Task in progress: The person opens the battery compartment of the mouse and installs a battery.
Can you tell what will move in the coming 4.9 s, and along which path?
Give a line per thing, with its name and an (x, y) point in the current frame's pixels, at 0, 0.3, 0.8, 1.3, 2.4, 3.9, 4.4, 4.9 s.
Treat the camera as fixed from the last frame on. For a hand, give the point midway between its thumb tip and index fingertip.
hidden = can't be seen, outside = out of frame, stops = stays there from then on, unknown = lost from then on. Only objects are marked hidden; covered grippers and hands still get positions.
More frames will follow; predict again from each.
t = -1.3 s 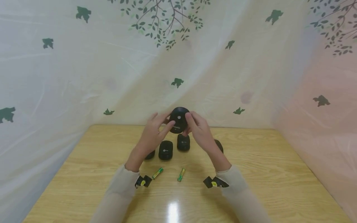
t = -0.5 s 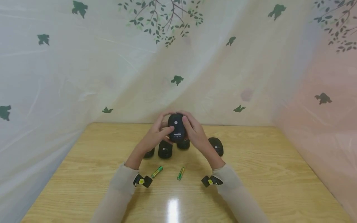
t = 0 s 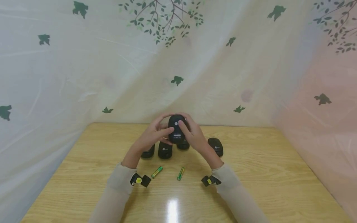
black wireless mouse: (177, 129) (178, 129) (178, 130) (178, 138) (165, 127) stops
black curved battery cover: (178, 119) (179, 119) (183, 119) (187, 114) (185, 151) (185, 160) stops
left hand: (174, 121) (175, 122) (176, 123) (178, 131) (165, 120) stops
right hand: (178, 118) (178, 118) (180, 118) (186, 116) (185, 152) (183, 159) (180, 172) (180, 177)

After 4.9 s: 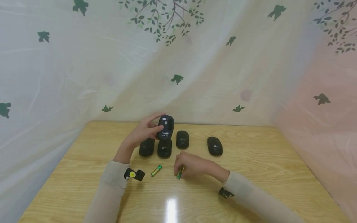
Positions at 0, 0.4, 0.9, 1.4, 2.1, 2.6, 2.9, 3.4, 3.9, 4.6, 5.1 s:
black wireless mouse: (166, 128) (167, 128) (167, 125) (170, 127) (171, 127) (171, 128) (172, 129) (174, 131) (174, 129) stops
green and yellow battery: (180, 173) (176, 165) (177, 139) (179, 129) (182, 126) (180, 125) (181, 126) (182, 123) (179, 125) stops
left hand: (165, 120) (166, 120) (165, 119) (167, 120) (169, 120) (170, 121) (172, 122) stops
right hand: (179, 175) (176, 167) (175, 138) (178, 126) (182, 123) (180, 124) (179, 126) (180, 123) (179, 119) (179, 121) (179, 123)

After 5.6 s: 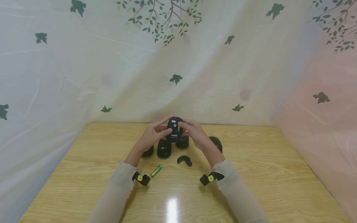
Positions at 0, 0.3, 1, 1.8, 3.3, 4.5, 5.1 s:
black curved battery cover: (185, 159) (185, 159) (185, 159) (185, 159) (183, 159) (181, 160) (186, 139)
right hand: (178, 122) (178, 122) (178, 123) (178, 123) (184, 159) (182, 160) (186, 140)

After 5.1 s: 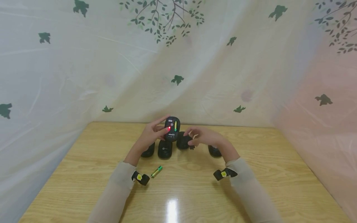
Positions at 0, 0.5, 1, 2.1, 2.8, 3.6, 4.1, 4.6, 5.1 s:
black curved battery cover: (187, 140) (186, 121) (182, 120) (176, 119) stops
right hand: (187, 140) (185, 122) (183, 122) (178, 121) (178, 123) (177, 124) stops

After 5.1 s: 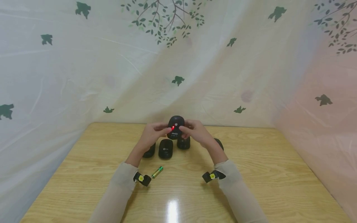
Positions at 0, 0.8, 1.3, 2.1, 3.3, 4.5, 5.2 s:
black wireless mouse: (176, 128) (179, 126) (184, 128) (196, 136) (199, 141) (199, 145) (199, 147)
left hand: (172, 127) (177, 126) (184, 128) (197, 136) (199, 142) (198, 145) (199, 147)
right hand: (180, 127) (184, 126) (187, 129) (198, 136) (201, 143) (201, 146) (201, 148)

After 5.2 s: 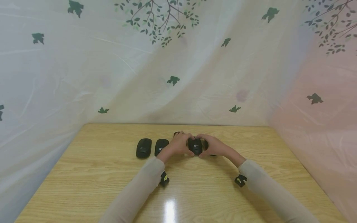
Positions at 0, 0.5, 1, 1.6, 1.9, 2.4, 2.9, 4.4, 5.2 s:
black wireless mouse: (207, 146) (207, 146) (212, 146) (213, 147) (213, 147) (213, 147) (213, 143) (175, 130) (170, 126)
left hand: (195, 147) (199, 145) (206, 144) (210, 146) (210, 147) (211, 147) (211, 143) (177, 131) (172, 121)
right hand: (197, 148) (199, 146) (208, 145) (213, 147) (213, 147) (213, 148) (214, 144) (178, 130) (176, 121)

